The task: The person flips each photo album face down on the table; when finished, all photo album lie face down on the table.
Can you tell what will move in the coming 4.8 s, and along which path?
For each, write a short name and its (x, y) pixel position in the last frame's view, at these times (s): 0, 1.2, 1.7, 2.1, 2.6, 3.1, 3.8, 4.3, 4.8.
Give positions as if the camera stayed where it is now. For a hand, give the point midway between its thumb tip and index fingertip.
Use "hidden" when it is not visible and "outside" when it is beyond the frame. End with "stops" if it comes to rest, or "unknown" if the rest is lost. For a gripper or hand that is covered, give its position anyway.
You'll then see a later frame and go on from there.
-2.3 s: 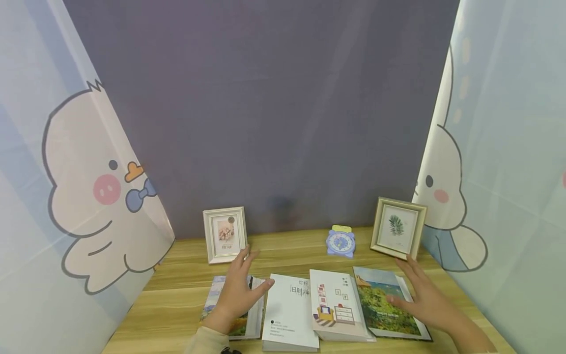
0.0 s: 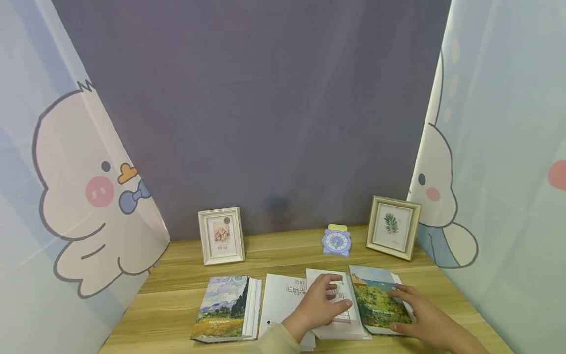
green landscape photo album: (383, 299) (383, 299) (383, 296) (382, 292) (379, 290) (377, 289) (382, 289) (389, 290) (394, 291)
left hand: (350, 296) (367, 310) (369, 305) (369, 300) (372, 298) (376, 295) (381, 296) (386, 303) (397, 315)
right hand: (392, 317) (393, 323) (391, 316) (390, 304) (390, 300) (388, 293) (396, 284) (404, 285) (414, 282)

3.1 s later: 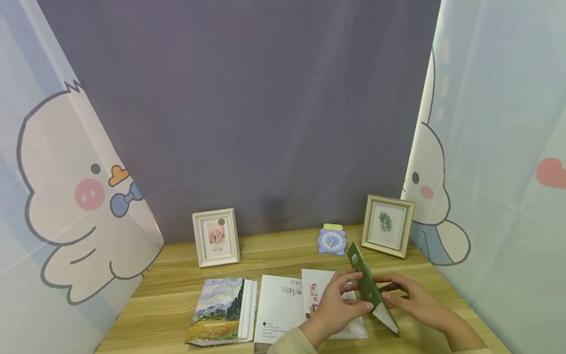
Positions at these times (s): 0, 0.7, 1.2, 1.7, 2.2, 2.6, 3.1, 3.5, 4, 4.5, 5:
green landscape photo album: (372, 288) (377, 288) (384, 289) (389, 290) (391, 289) (390, 290) (392, 293) stops
left hand: (371, 294) (377, 295) (381, 301) (392, 314) (391, 319) (390, 322) (389, 324) (390, 325) (391, 327) (392, 328) (384, 317)
right hand: (383, 292) (391, 283) (399, 283) (409, 281) (414, 283) (417, 285) (420, 293) (422, 298) (423, 304) (422, 311) (418, 302)

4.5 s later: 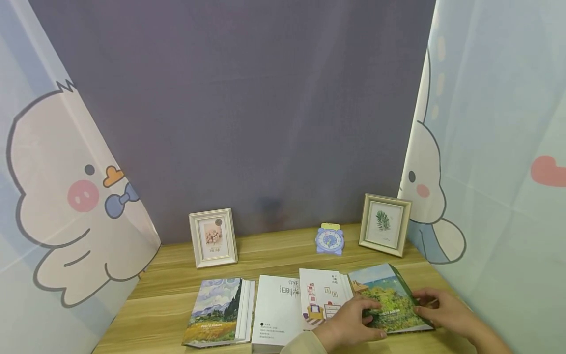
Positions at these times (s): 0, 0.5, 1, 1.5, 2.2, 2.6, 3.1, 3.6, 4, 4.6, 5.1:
left hand: (390, 327) (381, 316) (364, 308) (345, 303) (320, 301) (308, 302) (303, 308) (307, 315) (305, 319) (306, 318) (305, 311)
right hand: (419, 309) (415, 301) (400, 295) (381, 292) (357, 296) (346, 298) (332, 308) (328, 317) (331, 320) (331, 321) (329, 315)

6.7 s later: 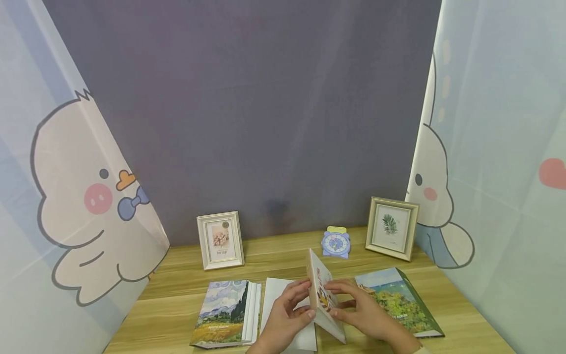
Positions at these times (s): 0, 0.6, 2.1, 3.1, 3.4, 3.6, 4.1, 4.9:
cartoon album with peach spine: (325, 296) (323, 295) (336, 296) (342, 301) (342, 303) (341, 303) (339, 308) (339, 308)
left hand: (313, 301) (314, 302) (328, 311) (334, 326) (333, 328) (333, 329) (334, 334) (332, 328)
right hand: (329, 305) (332, 296) (350, 283) (359, 296) (360, 301) (359, 304) (358, 316) (356, 317)

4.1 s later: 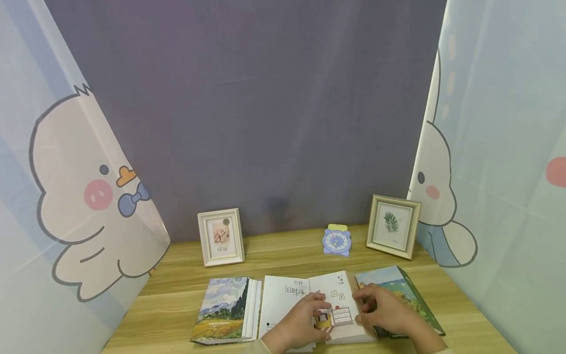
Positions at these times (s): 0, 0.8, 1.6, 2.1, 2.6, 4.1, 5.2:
left hand: (334, 332) (332, 326) (297, 306) (274, 305) (262, 303) (265, 309) (258, 298)
right hand: (358, 314) (357, 315) (327, 302) (308, 309) (294, 315) (287, 326) (282, 313)

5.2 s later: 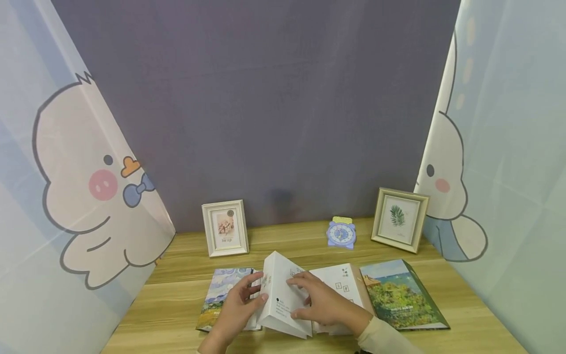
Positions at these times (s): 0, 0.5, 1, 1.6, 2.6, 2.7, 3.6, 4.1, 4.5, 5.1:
white album with black lettering: (286, 295) (283, 294) (280, 293) (288, 290) (298, 289) (298, 289) (300, 290) (301, 292) (301, 293) (297, 296)
left hand: (263, 290) (261, 287) (261, 284) (274, 296) (285, 300) (286, 301) (287, 307) (288, 308) (288, 309) (289, 313)
right hand: (287, 305) (284, 300) (285, 291) (293, 282) (303, 280) (304, 281) (310, 283) (313, 286) (315, 288) (314, 295)

